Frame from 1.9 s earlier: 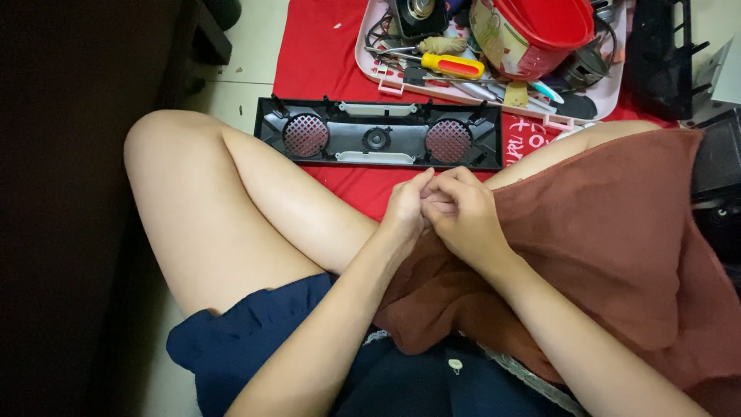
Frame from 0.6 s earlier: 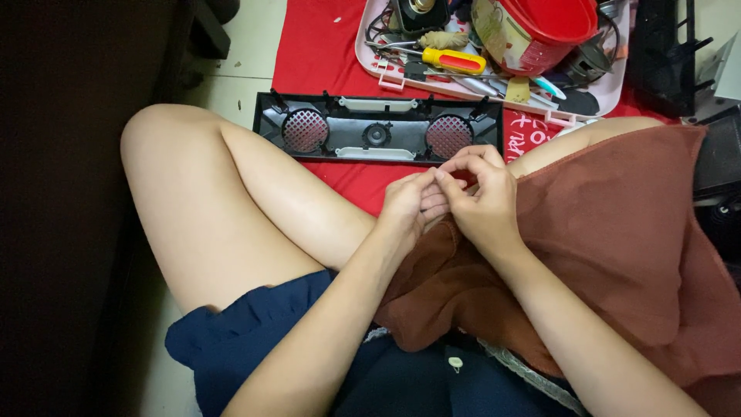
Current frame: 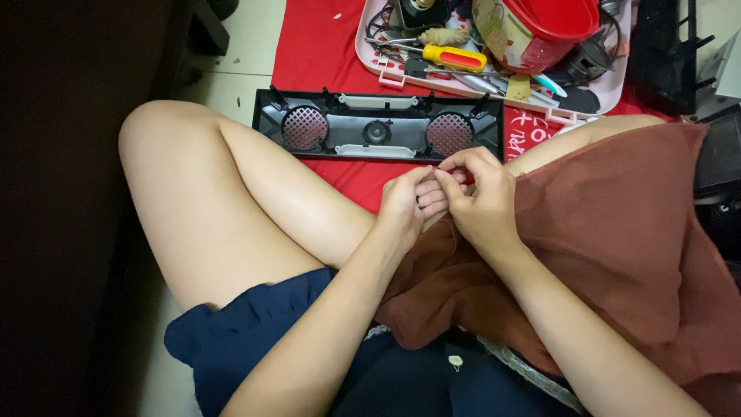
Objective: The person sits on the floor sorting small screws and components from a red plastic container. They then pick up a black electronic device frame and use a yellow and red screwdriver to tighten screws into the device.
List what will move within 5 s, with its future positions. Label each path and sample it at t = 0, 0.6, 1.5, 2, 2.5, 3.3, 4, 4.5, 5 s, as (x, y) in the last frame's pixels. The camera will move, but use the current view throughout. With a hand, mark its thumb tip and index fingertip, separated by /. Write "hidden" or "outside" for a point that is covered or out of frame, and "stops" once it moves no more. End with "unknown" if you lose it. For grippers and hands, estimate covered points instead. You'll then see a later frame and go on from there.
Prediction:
left hand: (435, 161)/(441, 171) (441, 159)/(446, 169) (431, 155)/(436, 170) (437, 156)/(438, 169) (428, 171)/(439, 189) (367, 160)/(385, 154) (356, 157)/(367, 163) (354, 156)/(370, 160) (357, 156)/(373, 160)
right hand: (438, 174)/(440, 171) (436, 178)/(439, 169) (440, 174)/(436, 166) (441, 172)/(439, 167) (443, 167)/(443, 165) (329, 135)/(325, 133) (329, 140)/(330, 140) stops

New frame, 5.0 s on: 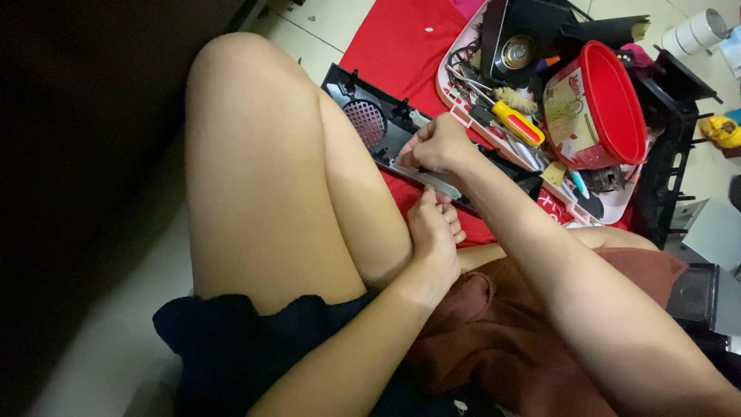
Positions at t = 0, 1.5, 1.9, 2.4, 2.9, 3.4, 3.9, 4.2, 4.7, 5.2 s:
small dark screws: hidden hidden (436, 211) (452, 227) hidden hidden hidden hidden hidden hidden
left hand: (427, 187)/(444, 200) (427, 187)/(445, 201) (423, 174)/(444, 170) (447, 185)/(471, 191) (505, 220)/(498, 225) (485, 210)/(488, 224) (469, 192)/(478, 214) (460, 192)/(472, 215) stops
right hand: (403, 160)/(400, 156) (406, 156)/(407, 151) (457, 204)/(457, 188) (468, 244)/(473, 237) (533, 240)/(536, 238) (511, 237)/(513, 229) (431, 119)/(432, 112) (419, 121)/(420, 116) (416, 120)/(417, 115) (412, 118)/(415, 114)

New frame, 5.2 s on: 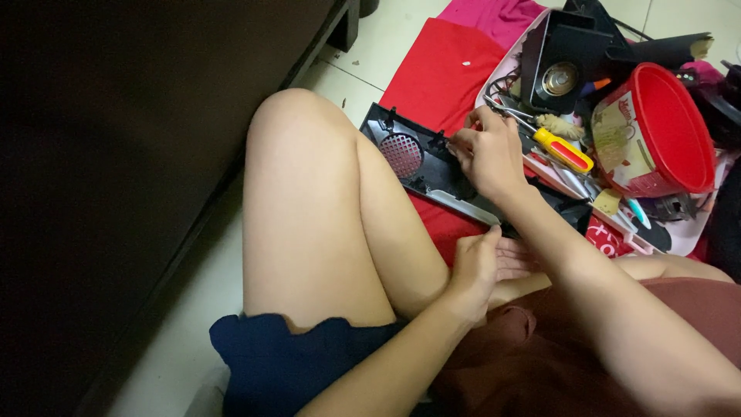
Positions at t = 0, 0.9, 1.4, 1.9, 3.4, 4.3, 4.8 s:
left hand: (497, 223)/(521, 248) (474, 221)/(503, 231) (491, 231)/(506, 233) (547, 268)/(546, 272) (527, 240)/(526, 256) (509, 232)/(525, 256) (508, 234)/(522, 257)
right hand: (450, 149)/(452, 146) (522, 200)/(522, 188) (524, 299)/(523, 296) (573, 280)/(571, 280) (542, 210)/(549, 205) (521, 190)/(523, 187) (520, 190)/(522, 186)

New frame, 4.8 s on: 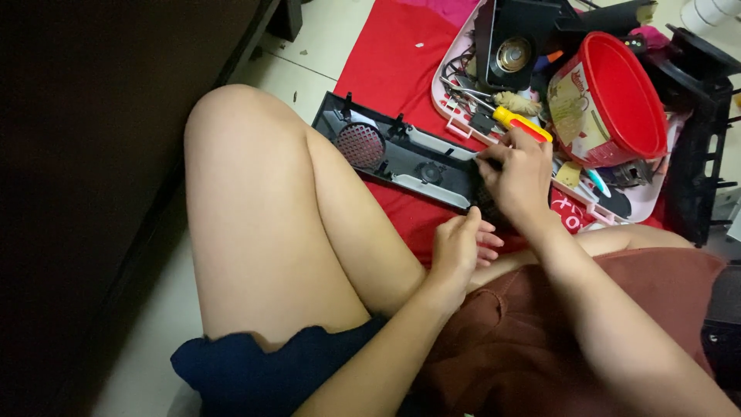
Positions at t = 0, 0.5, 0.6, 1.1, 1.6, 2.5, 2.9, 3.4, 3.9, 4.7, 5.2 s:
yellow and red screwdriver: (512, 120) (511, 120) (510, 119) (528, 125) (624, 200) (611, 213) (568, 196) (549, 193) (540, 190) (535, 187) (530, 188)
left hand: (474, 209)/(490, 230) (477, 217)/(491, 232) (478, 216)/(491, 231) (488, 226)/(491, 233) (462, 181)/(463, 131) (460, 205)/(455, 141) stops
right hand: (483, 164)/(484, 160) (516, 131)/(526, 120) (509, 137)/(524, 118) (533, 146)/(552, 128) (688, 233)/(702, 215) (677, 221)/(707, 219) (615, 201)/(641, 197) (584, 192)/(611, 190) (569, 191)/(600, 177) (575, 208)/(597, 193) (570, 226)/(580, 184)

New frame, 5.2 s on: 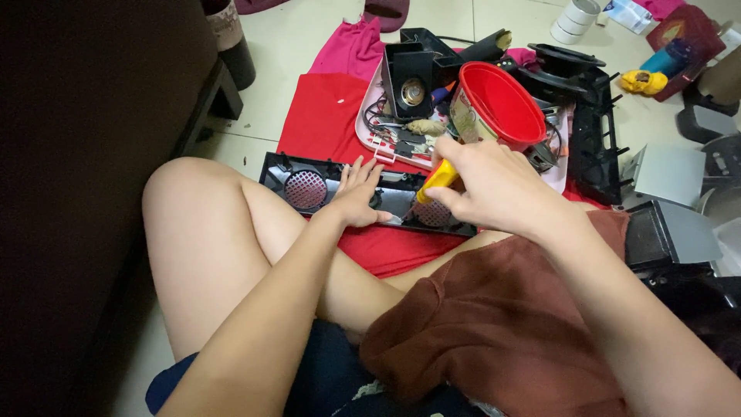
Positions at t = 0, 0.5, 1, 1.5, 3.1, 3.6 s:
right hand: (438, 196)/(440, 166) (437, 192)/(449, 158) (435, 184)/(463, 168) (437, 182)/(464, 168) (442, 182)/(465, 169) (441, 192)/(460, 164)

